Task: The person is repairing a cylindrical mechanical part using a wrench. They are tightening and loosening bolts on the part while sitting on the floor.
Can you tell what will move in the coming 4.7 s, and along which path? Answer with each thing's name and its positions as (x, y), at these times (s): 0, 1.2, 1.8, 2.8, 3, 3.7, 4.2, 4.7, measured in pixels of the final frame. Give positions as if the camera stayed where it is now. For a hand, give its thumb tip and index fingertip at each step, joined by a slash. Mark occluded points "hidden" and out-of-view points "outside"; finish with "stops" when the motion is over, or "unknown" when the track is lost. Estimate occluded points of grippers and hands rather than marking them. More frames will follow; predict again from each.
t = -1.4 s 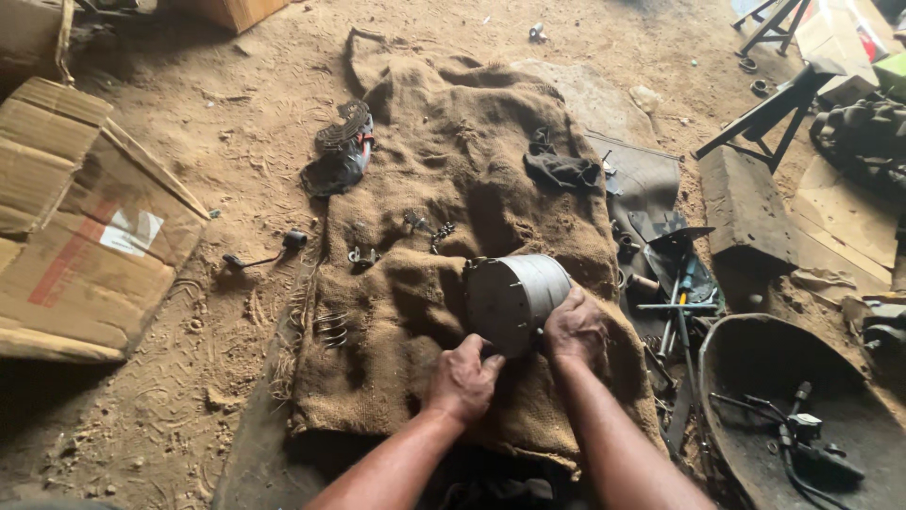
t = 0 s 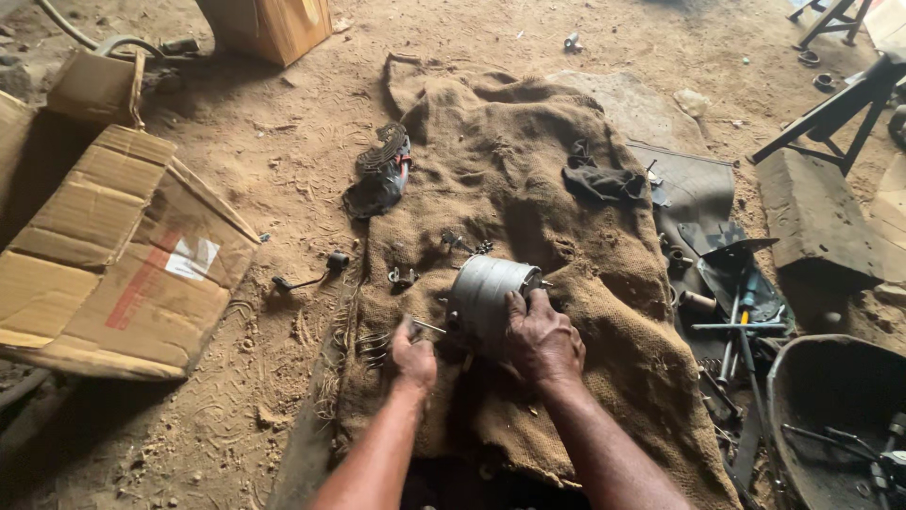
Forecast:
long steel bolt: (426, 326) (528, 374) (525, 368) (520, 360) (519, 358) (517, 358) (515, 351) (520, 366)
left hand: (423, 343)/(406, 313) (526, 312)/(440, 288) stops
right hand: (515, 291)/(525, 303) (546, 366)/(543, 362) (540, 374)/(545, 363) (521, 358)/(519, 354) (521, 355)/(519, 351) (517, 358)/(519, 355) (514, 347)/(521, 375) (496, 388)/(518, 368)

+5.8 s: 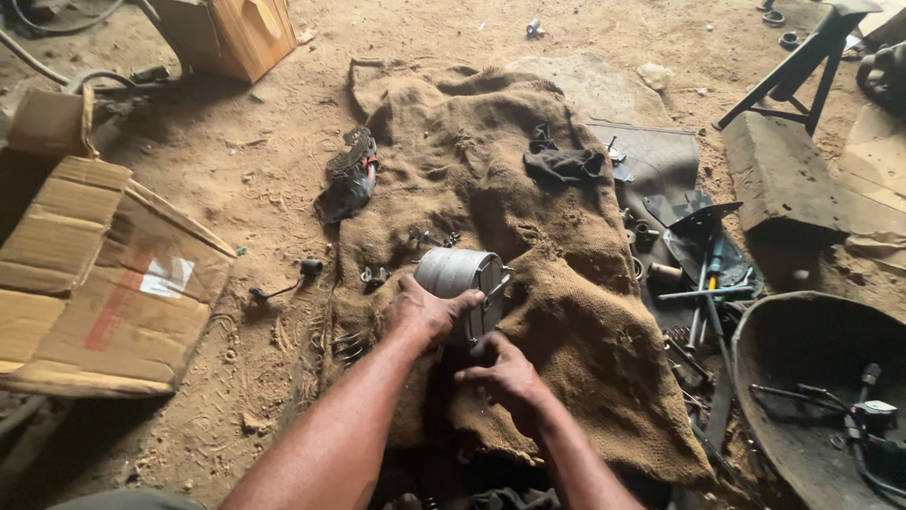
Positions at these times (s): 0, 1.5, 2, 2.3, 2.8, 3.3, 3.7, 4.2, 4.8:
right hand: (456, 374)/(474, 361) (462, 347)/(482, 344) (456, 376)/(473, 348) (455, 381)/(470, 362) (456, 370)/(470, 354) (459, 359)/(474, 349) (464, 343)/(485, 350) (451, 371)/(464, 356) (517, 358)/(540, 324)

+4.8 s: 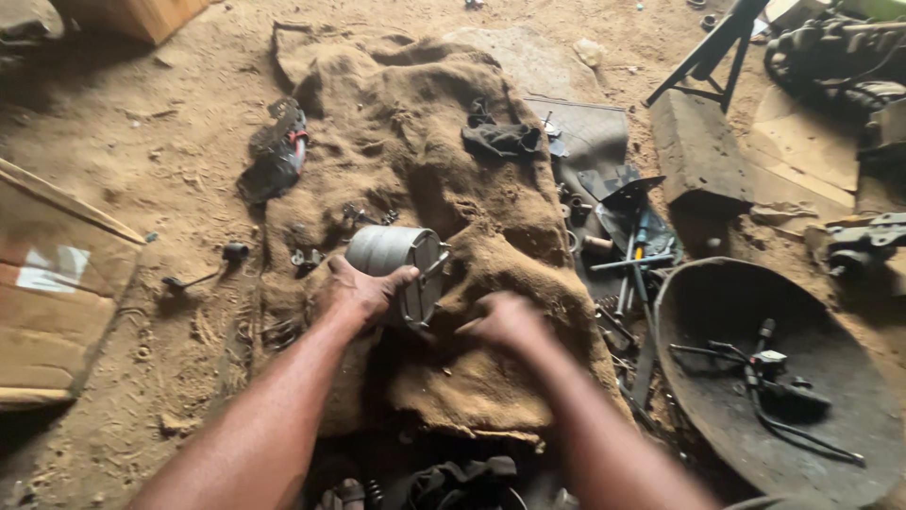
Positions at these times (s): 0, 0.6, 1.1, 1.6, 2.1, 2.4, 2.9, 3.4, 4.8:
silver wrench: hidden hidden (592, 306) (449, 393) (435, 371) (430, 370) (380, 378) (429, 365) (434, 355)
right hand: (461, 334)/(482, 299) (599, 377)/(622, 370) (583, 267)/(599, 278) (440, 359)/(436, 355) (434, 339)/(422, 341) (422, 334)/(414, 331) (374, 347)/(398, 332) (433, 328)/(424, 339) (431, 322)/(421, 335)

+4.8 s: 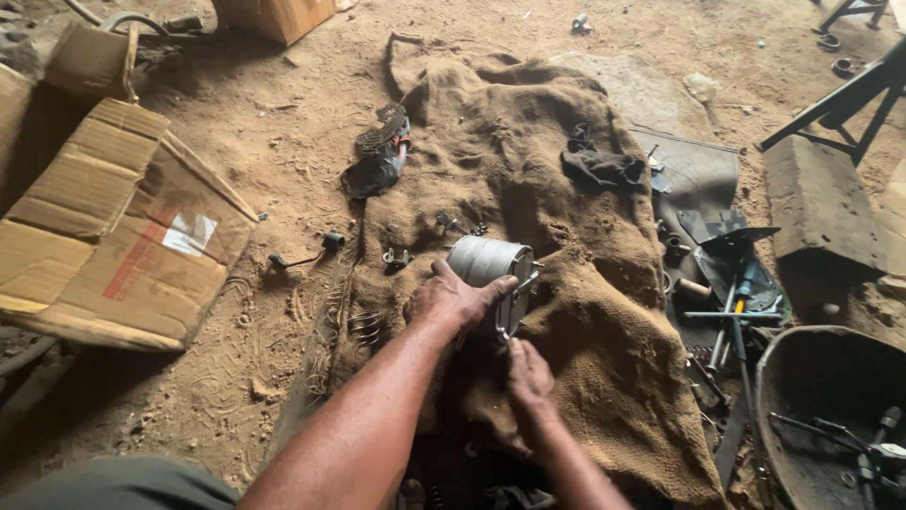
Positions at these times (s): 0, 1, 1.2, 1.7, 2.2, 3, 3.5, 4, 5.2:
silver wrench: (510, 371) (505, 398) (507, 379) (493, 399) (510, 381) (480, 383) (485, 388) (510, 369) (492, 392)

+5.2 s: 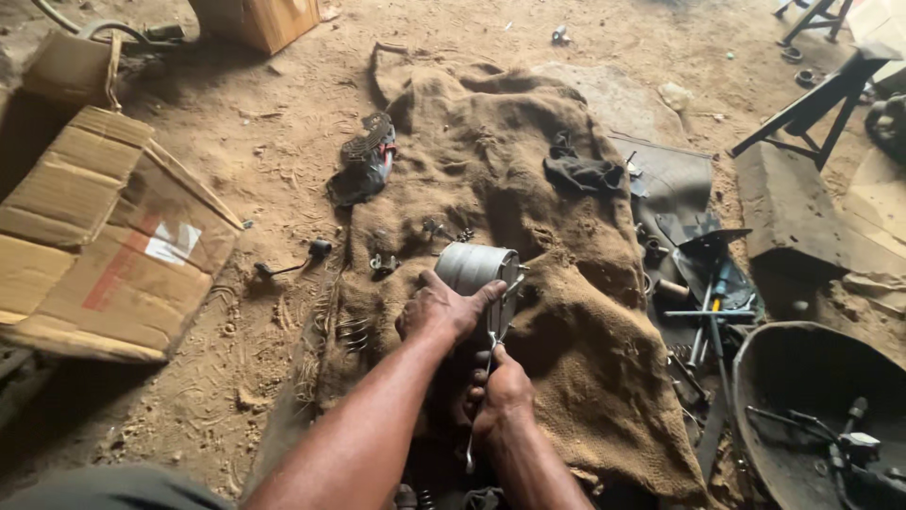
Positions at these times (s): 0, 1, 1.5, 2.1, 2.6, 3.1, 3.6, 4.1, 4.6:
grey metal cylindrical part: (477, 283) (474, 287) (474, 291) (488, 295) (450, 313) (468, 311) (479, 343) stops
silver wrench: (481, 399) (491, 386) (480, 409) (502, 408) (504, 395) (529, 341) (530, 353) (527, 344) (518, 334)
left hand: (505, 288)/(424, 277) (499, 287)/(417, 275) (498, 289)/(419, 281) (528, 260)/(448, 229) (446, 304)/(417, 277) (464, 350)/(413, 280) (492, 365)/(429, 291) (502, 330)/(448, 271) (493, 317)/(453, 277)
right hand: (498, 343)/(485, 356) (498, 346)/(482, 362) (508, 356)/(483, 368) (513, 370)/(496, 381) (512, 347)/(494, 360) (508, 341)/(509, 327) (512, 360)/(524, 331) (502, 349)/(515, 326) (521, 331)/(505, 338)

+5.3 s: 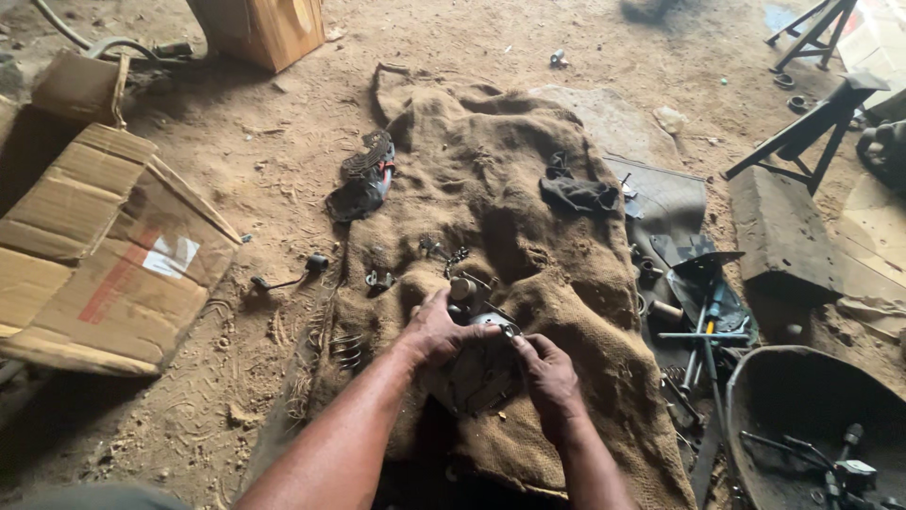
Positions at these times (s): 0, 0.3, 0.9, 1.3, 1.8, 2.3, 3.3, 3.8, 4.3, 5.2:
silver wrench: (517, 347) (485, 393) (517, 340) (513, 347) (489, 360) (510, 350) (481, 388) (490, 367) (517, 348) (503, 355)
right hand: (522, 343)/(511, 353) (508, 348)/(491, 359) (519, 338)/(514, 346) (520, 337)/(516, 347) (500, 345)/(482, 358) (520, 348)/(506, 360) (502, 350)/(477, 372) (505, 343)/(482, 367) (517, 340)/(513, 362) (508, 346)/(488, 371)

